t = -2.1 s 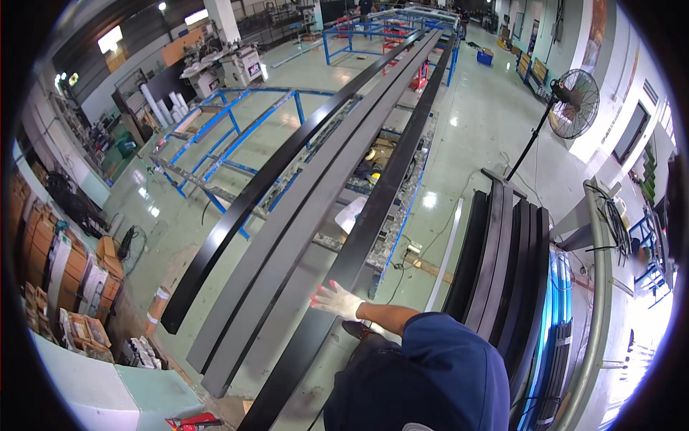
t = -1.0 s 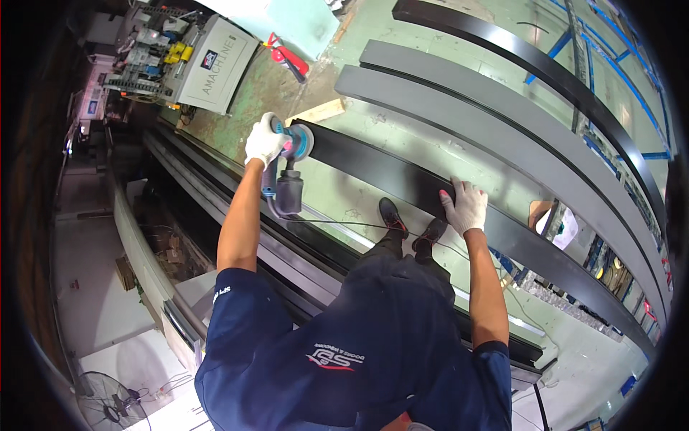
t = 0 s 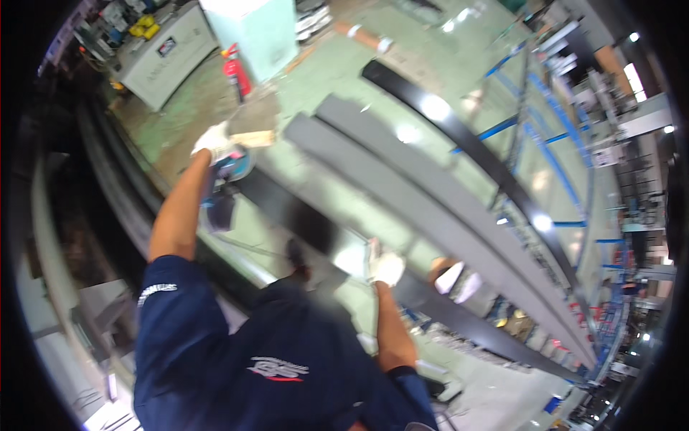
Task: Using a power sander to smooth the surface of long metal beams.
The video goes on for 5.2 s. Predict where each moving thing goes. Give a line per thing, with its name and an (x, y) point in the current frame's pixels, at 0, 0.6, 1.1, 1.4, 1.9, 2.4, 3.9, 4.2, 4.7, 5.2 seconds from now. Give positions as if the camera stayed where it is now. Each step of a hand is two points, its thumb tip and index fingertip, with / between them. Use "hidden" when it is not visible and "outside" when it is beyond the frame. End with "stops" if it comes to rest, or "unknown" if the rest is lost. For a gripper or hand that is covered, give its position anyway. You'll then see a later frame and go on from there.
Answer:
blue and gray power sander: (225, 175) (226, 178) (227, 170) (227, 165) (228, 157) (241, 166) (226, 175) (236, 202) (228, 197) (227, 185)
left hand: (239, 151)/(228, 130) (234, 151)/(225, 138) (239, 134)/(233, 131) (234, 142)/(227, 126) (236, 136)/(228, 127) (246, 143)/(236, 127) (238, 157)/(230, 148) (247, 187)/(244, 173) (242, 182)/(239, 169) (241, 172)/(238, 160)
right hand: (374, 240)/(380, 253) (375, 240)/(377, 248) (372, 239)/(369, 248) (370, 237)/(366, 246) (371, 242)/(371, 252) (376, 247)/(377, 258) (381, 245)/(384, 253) (380, 246)/(382, 254) (389, 247)/(391, 254) (395, 247)/(396, 253)

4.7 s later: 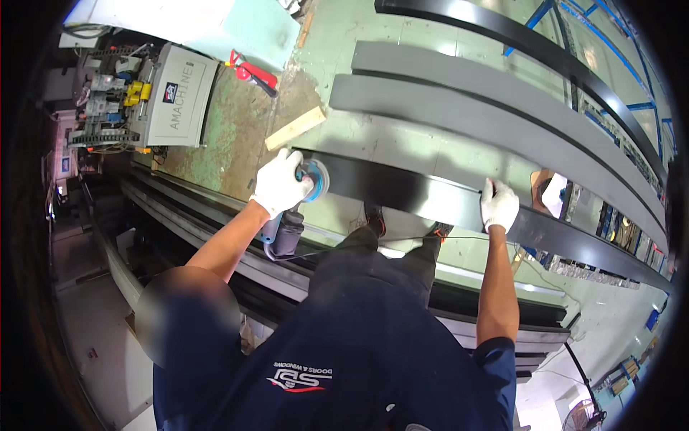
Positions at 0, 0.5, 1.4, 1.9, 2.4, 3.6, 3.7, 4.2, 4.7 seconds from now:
blue and gray power sander: (296, 194) (289, 182) (299, 182) (301, 181) (305, 181) (313, 184) (313, 184) (317, 185) (321, 187)
left hand: (304, 172)/(294, 159) (298, 162)/(289, 151) (305, 158)/(294, 150) (309, 159)/(299, 148) (313, 159)/(303, 148) (323, 164)/(313, 151) (324, 164)/(314, 152) (328, 165)/(319, 154) (332, 166)/(323, 156)

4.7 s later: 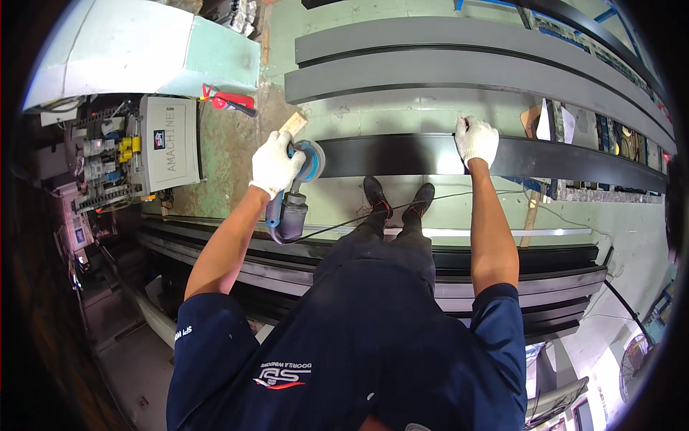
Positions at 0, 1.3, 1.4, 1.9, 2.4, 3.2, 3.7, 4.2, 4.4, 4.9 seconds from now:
blue and gray power sander: (296, 175) (305, 174) (306, 174) (310, 174) (315, 175) (320, 177) (325, 177) (327, 180) (330, 181) (344, 161)
left hand: (300, 153)/(290, 147) (311, 153)/(302, 146) (313, 153)/(303, 146) (316, 152)/(307, 144) (319, 150)/(309, 144) (334, 143)/(318, 136) (335, 139)/(324, 130) (338, 139)/(332, 134) (339, 135)/(335, 131) (294, 155)/(304, 135)

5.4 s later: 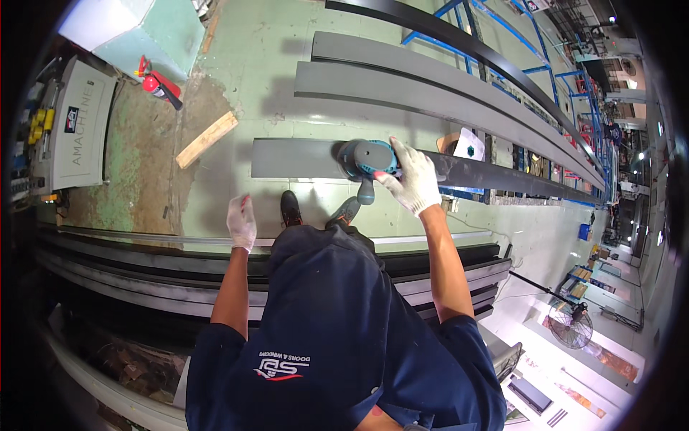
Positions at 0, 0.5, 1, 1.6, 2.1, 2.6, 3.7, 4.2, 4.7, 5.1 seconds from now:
blue and gray power sander: (372, 162) (395, 162) (392, 164) (393, 169) (400, 170) (440, 178) (513, 186) (515, 188) (506, 189) (497, 186)
left hand: (248, 199)/(247, 195) (262, 232)/(260, 232) (253, 215)/(253, 213) (263, 227)/(262, 228) (240, 197)/(250, 199) (259, 128)/(255, 136) (231, 140)/(220, 147) (229, 139)/(217, 147) (237, 138)/(229, 147) (240, 138)/(230, 148)
right hand: (376, 175)/(395, 140) (396, 182)/(421, 144) (381, 170)/(401, 142) (383, 172)/(404, 147) (390, 156)/(406, 145) (440, 158)/(455, 155) (522, 169)/(526, 177) (524, 172)/(528, 181) (515, 168)/(519, 179) (507, 166)/(511, 176)

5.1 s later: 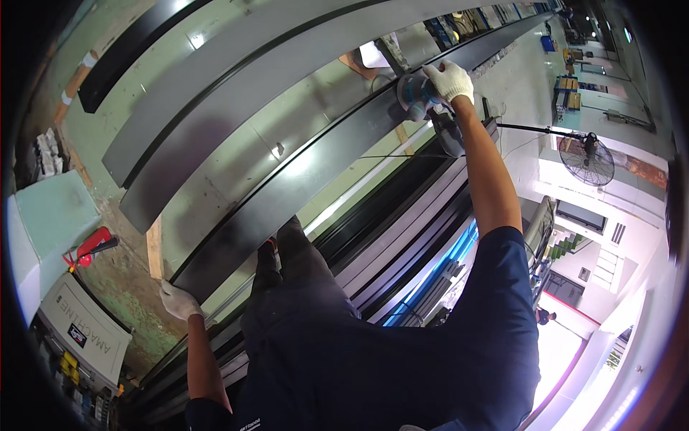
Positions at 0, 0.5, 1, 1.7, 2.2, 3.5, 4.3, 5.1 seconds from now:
blue and gray power sander: (426, 98) (351, 139) (259, 246) (373, 132) (461, 72) (246, 257) (434, 83) (440, 90)
left hand: (161, 280)/(165, 283) (161, 272)/(167, 276) (158, 267)/(162, 264) (158, 275)/(163, 274) (156, 285)/(159, 286) (151, 269)/(154, 259) (162, 269)/(155, 273) (163, 271)/(161, 275)
right hand: (424, 68)/(438, 72) (343, 110)/(361, 100) (201, 271)/(209, 242) (362, 105)/(374, 94) (456, 49)/(464, 52) (191, 288)/(198, 261) (431, 52)/(441, 56) (426, 74)/(430, 54)

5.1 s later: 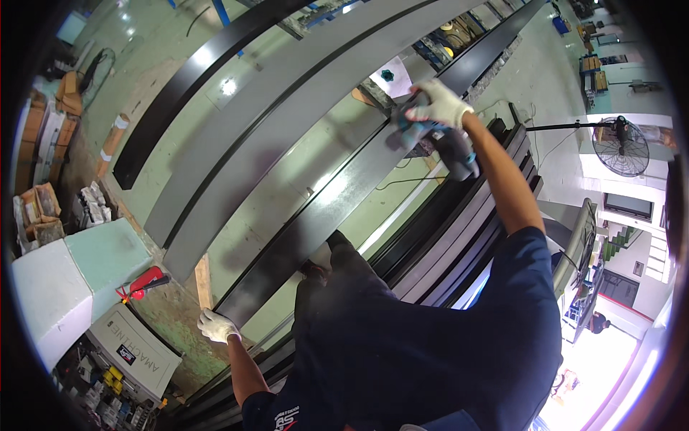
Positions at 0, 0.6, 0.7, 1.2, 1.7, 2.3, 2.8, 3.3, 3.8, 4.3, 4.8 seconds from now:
blue and gray power sander: (427, 126) (239, 312) (223, 327) (226, 334) (311, 238) (410, 138) (311, 230) (223, 342) (276, 281) (392, 154) (314, 226)
left hand: (203, 308)/(203, 311) (195, 316)/(200, 310) (190, 329)/(192, 317) (207, 322)/(202, 317) (315, 206)/(293, 204) (424, 106)/(409, 97) (325, 198)/(313, 189) (205, 323)/(196, 323) (280, 254)/(267, 252) (424, 125)/(409, 115) (341, 200)/(327, 192)
right hand: (407, 115)/(412, 89) (219, 316)/(219, 288) (204, 334)/(204, 309) (208, 326)/(211, 315) (326, 239)/(328, 226) (408, 188)/(418, 175) (313, 256)/(321, 240) (253, 361)/(242, 337) (288, 307)/(288, 284) (374, 174)/(387, 166) (300, 255)/(315, 238)

